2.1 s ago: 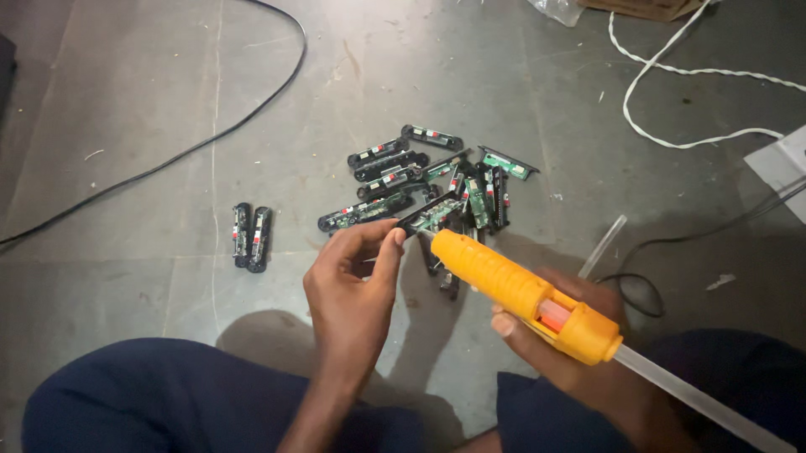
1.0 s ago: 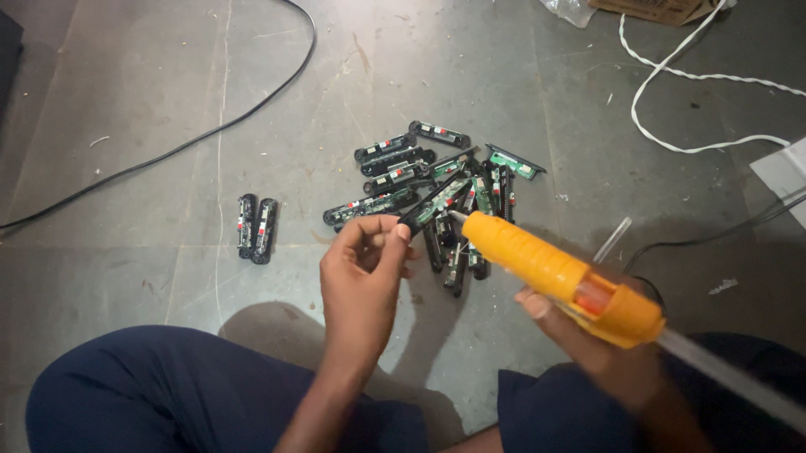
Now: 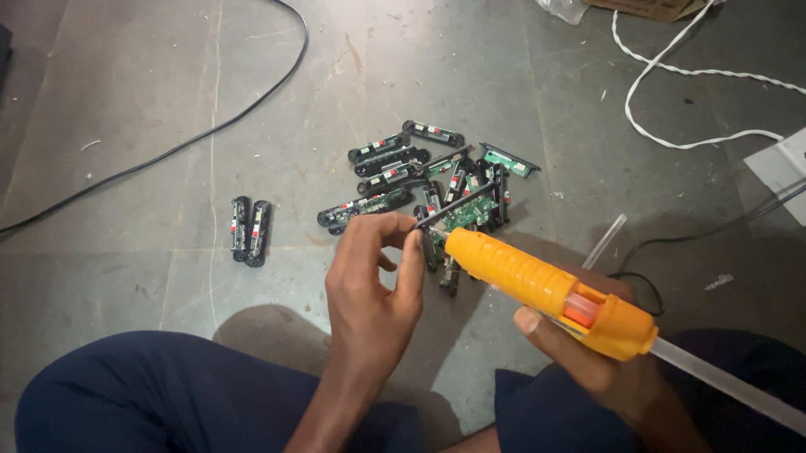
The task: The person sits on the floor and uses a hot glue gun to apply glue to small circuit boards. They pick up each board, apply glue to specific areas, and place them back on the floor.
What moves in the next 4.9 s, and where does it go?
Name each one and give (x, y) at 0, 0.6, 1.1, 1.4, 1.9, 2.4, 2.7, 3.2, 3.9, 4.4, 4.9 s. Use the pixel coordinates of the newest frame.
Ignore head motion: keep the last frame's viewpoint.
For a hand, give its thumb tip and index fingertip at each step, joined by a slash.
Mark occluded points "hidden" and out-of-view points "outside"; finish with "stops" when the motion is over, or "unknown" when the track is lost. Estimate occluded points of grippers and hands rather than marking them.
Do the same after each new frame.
yellow hot glue gun: (552, 292) (550, 292) (549, 298) (548, 300) (543, 303) (673, 234) (758, 210) (604, 228) (594, 212) (719, 220) (774, 200)
circuit board with black faceplate: (458, 208) (463, 210) (455, 208) (453, 207) (449, 204) (415, 193) (389, 177) (426, 195) (477, 232) (394, 192) (271, 158)
left hand: (417, 238)/(408, 227) (419, 240)/(410, 227) (408, 233)/(401, 226) (407, 234)/(400, 224) (403, 231)/(396, 222) (366, 219)/(360, 209) (349, 212)/(345, 206) (385, 232)/(392, 232) (436, 261)/(438, 258) (364, 234)/(370, 235) (257, 210)/(263, 206)
right hand: (526, 323)/(528, 300) (522, 317)/(527, 300) (523, 325)/(526, 306) (523, 326)/(526, 303) (532, 342)/(546, 307) (639, 265)/(623, 240) (744, 249)/(681, 264) (553, 259)/(561, 248) (527, 238)/(554, 230) (633, 252)/(654, 237) (723, 221)/(743, 213)

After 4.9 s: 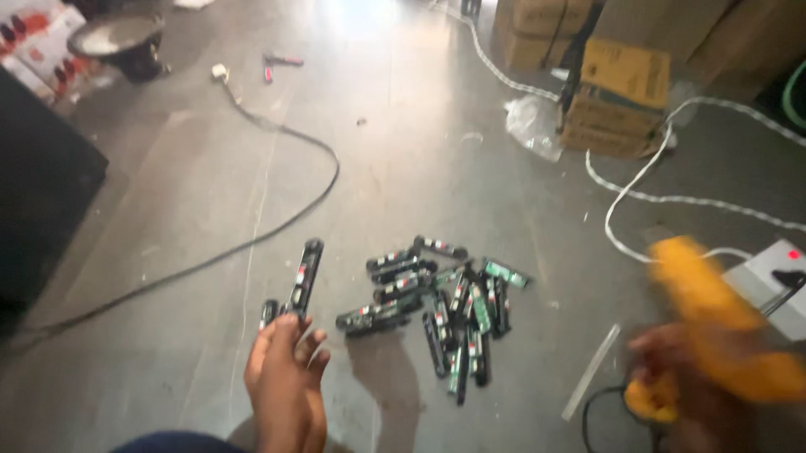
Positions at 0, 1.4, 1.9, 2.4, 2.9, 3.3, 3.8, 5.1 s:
yellow hot glue gun: (718, 321) (529, 340) (534, 349) (529, 350) (529, 355) (523, 362) (536, 346) (525, 358)
circuit board with black faceplate: (305, 279) (247, 270) (218, 299) (238, 336) (256, 336) stops
circuit board with black faceplate: (377, 327) (377, 327) (377, 327) (377, 327) (377, 327) (377, 327) (377, 327) (398, 342)
left hand: (287, 322)/(291, 319) (210, 301)/(221, 298) (201, 310)/(203, 311) (231, 356)/(233, 362) (218, 295)/(216, 297) (259, 288)/(254, 282) (354, 311)/(349, 306) (390, 357)/(378, 341)
right hand: (682, 338)/(698, 332) (521, 368)/(540, 352) (518, 378)/(532, 352) (515, 374)/(539, 355) (517, 382)/(544, 372) (508, 384)/(531, 366) (517, 371)/(536, 358) (512, 387)/(532, 373)

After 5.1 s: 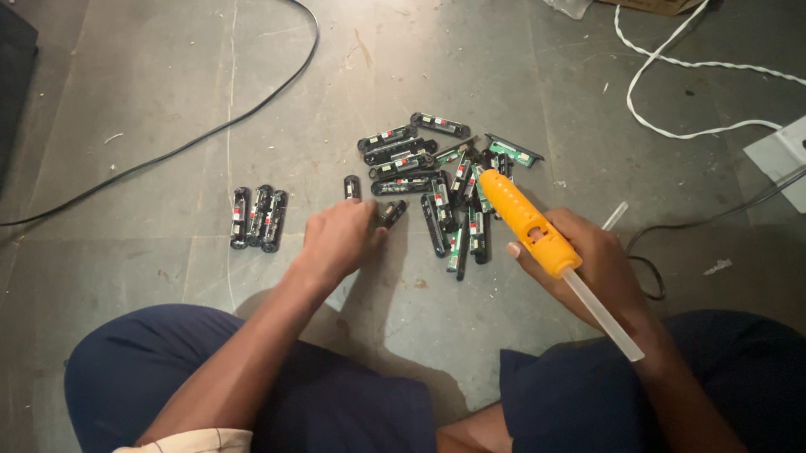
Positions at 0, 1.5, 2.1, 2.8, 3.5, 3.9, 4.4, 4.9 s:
yellow hot glue gun: (528, 224) (540, 227) (544, 221) (546, 214) (551, 219) (546, 237) stops
circuit board with black faceplate: (390, 216) (392, 192) (394, 178) (389, 186) (407, 182) (424, 188) (437, 192) (439, 193)
left hand: (383, 233)/(369, 218) (413, 206)/(383, 204) (421, 184)/(414, 187) (371, 166)/(402, 168) (399, 182)/(405, 164) (421, 194)/(415, 164) (441, 213)/(428, 182) (443, 215)/(432, 183)
right hand: (512, 253)/(535, 239) (517, 252)/(512, 248) (522, 251)/(523, 253) (524, 247)/(523, 245) (533, 241)/(519, 238) (526, 263)/(516, 263) stops

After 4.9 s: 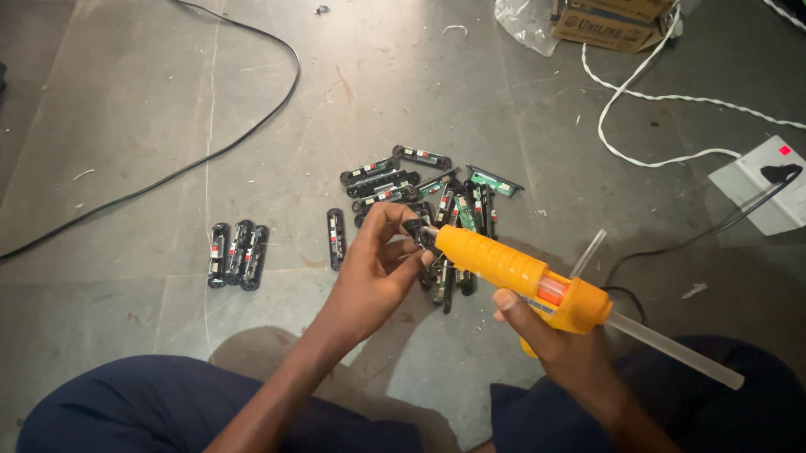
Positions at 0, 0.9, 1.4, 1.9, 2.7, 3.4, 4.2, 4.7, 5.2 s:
yellow hot glue gun: (524, 277) (514, 284) (512, 288) (508, 288) (537, 285) (526, 283) (522, 287) (520, 292) (521, 295)
right hand: (504, 302)/(503, 299) (493, 314)/(501, 300) (489, 316)/(494, 302) (487, 321)/(494, 303) (514, 323)/(525, 292) (505, 313)/(512, 298) (498, 314)/(507, 298) (494, 323)/(507, 306) (496, 319)/(504, 305)

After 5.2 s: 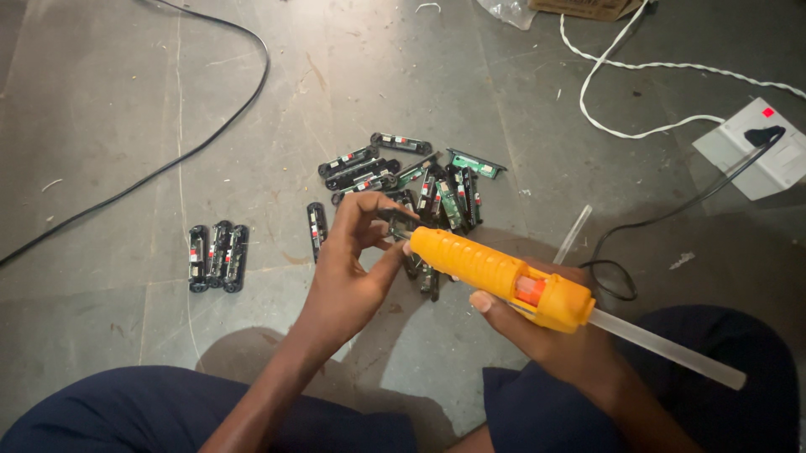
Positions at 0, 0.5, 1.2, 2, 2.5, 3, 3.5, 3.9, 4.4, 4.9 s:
yellow hot glue gun: (502, 278) (505, 275) (502, 275) (608, 229) (516, 262) (506, 272) (502, 272) stops
circuit board with black faceplate: (402, 223) (402, 226) (400, 224) (390, 216) (388, 209) (401, 223) stops
left hand: (410, 248)/(396, 214) (416, 249)/(400, 214) (411, 247)/(395, 211) (384, 229)/(364, 190) (390, 228)/(364, 197) (406, 242)/(383, 203) (405, 246)/(393, 210) (406, 245)/(387, 206) stops
right hand: (478, 305)/(485, 290) (478, 306)/(492, 286) (480, 309)/(494, 290) (619, 255)/(580, 268) (498, 293)/(504, 267) (482, 297)/(493, 280) (478, 299)/(493, 290) (475, 303)/(496, 293) (475, 306)/(502, 295) (477, 299)/(505, 291)

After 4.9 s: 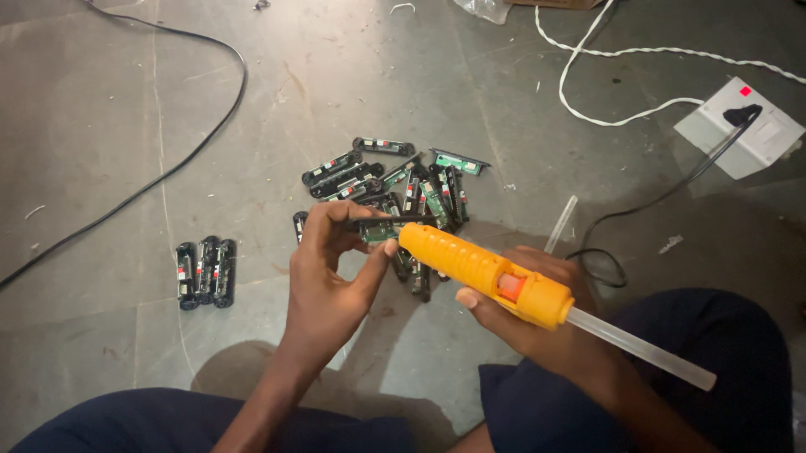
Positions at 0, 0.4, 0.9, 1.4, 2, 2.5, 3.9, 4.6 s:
yellow hot glue gun: (485, 273) (485, 272) (483, 274) (483, 277) (569, 208) (491, 264) (488, 270) (493, 264)
circuit board with black faceplate: (387, 228) (385, 228) (387, 224) (388, 221) (373, 207) (379, 220) (387, 229) (386, 229)
left hand: (390, 244)/(365, 215) (393, 246)/(376, 215) (389, 244)/(373, 215) (386, 242)/(367, 215) (368, 232)/(340, 213) (381, 243)/(354, 216) (391, 249)/(368, 228) (389, 247)/(367, 229)
right hand: (466, 301)/(494, 291) (463, 300)/(491, 290) (461, 301)/(491, 292) (463, 304)/(490, 295) (529, 230)/(543, 235) (475, 294)/(489, 281) (468, 295)/(484, 281) (473, 288)/(488, 272)

